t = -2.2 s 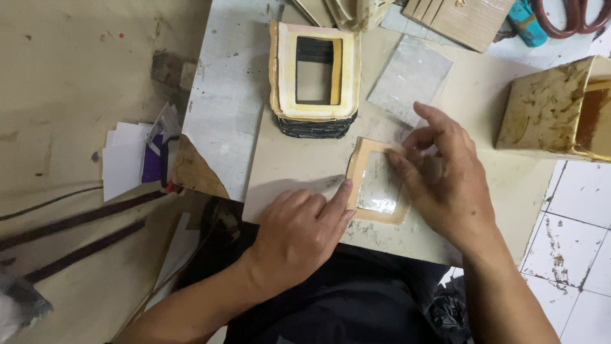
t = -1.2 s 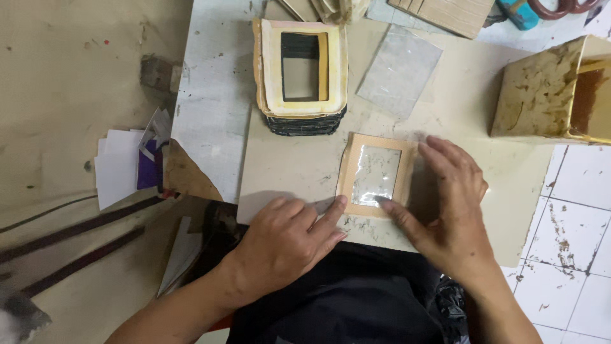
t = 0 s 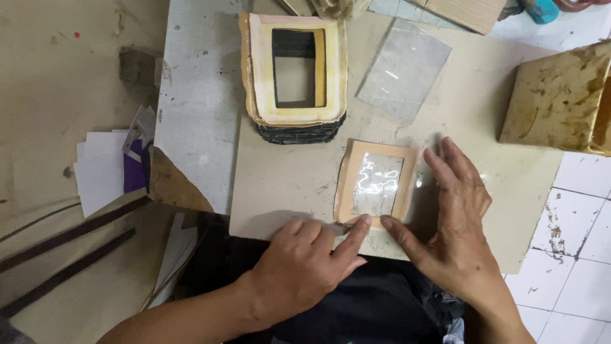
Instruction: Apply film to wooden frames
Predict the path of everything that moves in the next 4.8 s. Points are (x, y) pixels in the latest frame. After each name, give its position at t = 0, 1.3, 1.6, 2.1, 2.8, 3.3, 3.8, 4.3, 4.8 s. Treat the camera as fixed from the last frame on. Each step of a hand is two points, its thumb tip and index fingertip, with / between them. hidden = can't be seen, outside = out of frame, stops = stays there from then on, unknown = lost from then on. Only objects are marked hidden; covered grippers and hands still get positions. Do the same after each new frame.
tan wooden frame with clear film: (376, 184) (376, 184) (376, 184) (376, 184) (376, 184) (374, 183) (444, 279) (445, 237) (421, 198)
left hand: (365, 258)/(368, 219) (366, 189)/(367, 145) (335, 182)/(335, 133) (271, 177)/(271, 152) (320, 153)/(348, 116) (384, 150)/(378, 140) (395, 270)/(408, 261) (395, 226)/(401, 227) (370, 192)/(376, 179)
right hand: (388, 225)/(428, 155) (378, 153)/(430, 79) (394, 129)/(450, 51) (289, 141)/(323, 54) (350, 128)/(377, 51) (459, 185)/(511, 132) (481, 279)/(577, 213) (508, 263)/(596, 205) (478, 236)/(556, 177)

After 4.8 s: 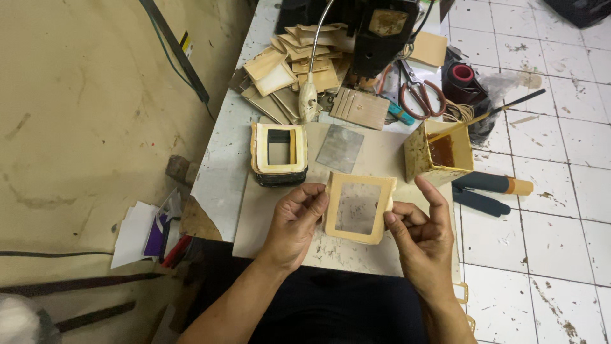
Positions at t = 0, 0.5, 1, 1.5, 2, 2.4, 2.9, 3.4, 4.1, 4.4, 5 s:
tan wooden frame with clear film: (359, 208) (358, 226) (360, 228) stops
left hand: (325, 200)/(327, 192) (323, 215)/(325, 207) (335, 262)/(339, 248) (344, 254)/(344, 231) (356, 239)/(355, 218) (359, 236)/(363, 227) (367, 225)/(364, 206) (368, 220)/(362, 203) (370, 219)/(361, 196) (370, 220)/(361, 195) (371, 227)/(361, 195)
right hand: (391, 218)/(418, 179) (387, 233)/(414, 192) (379, 245)/(408, 204) (378, 248)/(405, 203) (380, 244)/(402, 198) (380, 220)/(397, 187) (383, 237)/(407, 198) stops

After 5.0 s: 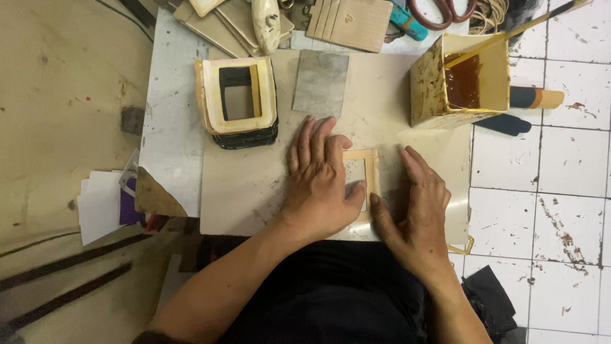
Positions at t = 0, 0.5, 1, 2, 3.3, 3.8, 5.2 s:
tan wooden frame with clear film: (352, 185) (352, 185) (352, 185) (352, 185) (352, 185) (352, 185) (336, 181)
left hand: (360, 187)/(347, 148) (351, 204)/(349, 166) (351, 206)/(347, 165) (360, 209)/(349, 165) (358, 164)/(349, 123) (341, 173)/(333, 144) (315, 188)/(305, 163)
right hand: (374, 201)/(404, 153) (366, 196)/(399, 147) (366, 201)/(400, 152) (377, 197)/(399, 153) (379, 198)/(400, 153) (369, 169)/(389, 121) (378, 177)/(405, 133)

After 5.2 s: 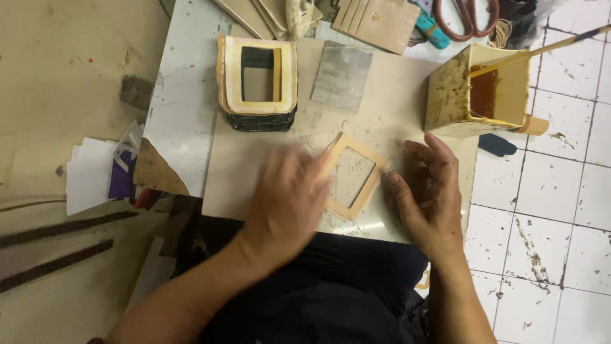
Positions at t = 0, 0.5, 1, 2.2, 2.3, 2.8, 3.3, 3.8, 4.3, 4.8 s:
left hand: (331, 181)/(326, 155) (356, 247)/(348, 213) (357, 249)/(349, 213) (353, 254)/(351, 212) (350, 247)/(349, 213) (350, 252)/(347, 212) (327, 235)/(318, 196) (327, 233)/(313, 194) (311, 208)/(305, 192) (318, 161)/(322, 145)
right hand: (393, 178)/(426, 137) (364, 189)/(399, 132) (361, 185)/(391, 118) (354, 205)/(385, 133) (353, 204)/(383, 132) (372, 171)/(404, 116) (351, 212)/(373, 152) (324, 173)/(348, 100) (319, 89)/(340, 32) (336, 111)/(348, 49)

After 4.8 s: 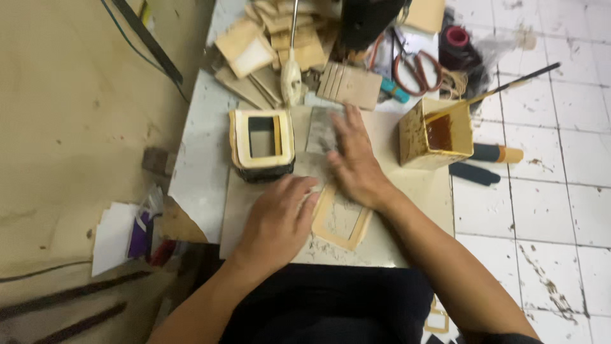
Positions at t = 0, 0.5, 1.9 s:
tan wooden frame with clear film: (344, 214) (345, 212) (435, 329)
left hand: (316, 193)/(318, 181) (358, 184)/(350, 178) (336, 211)/(334, 206)
right hand: (325, 154)/(329, 108) (400, 215)/(421, 167) (445, 336)/(460, 320)

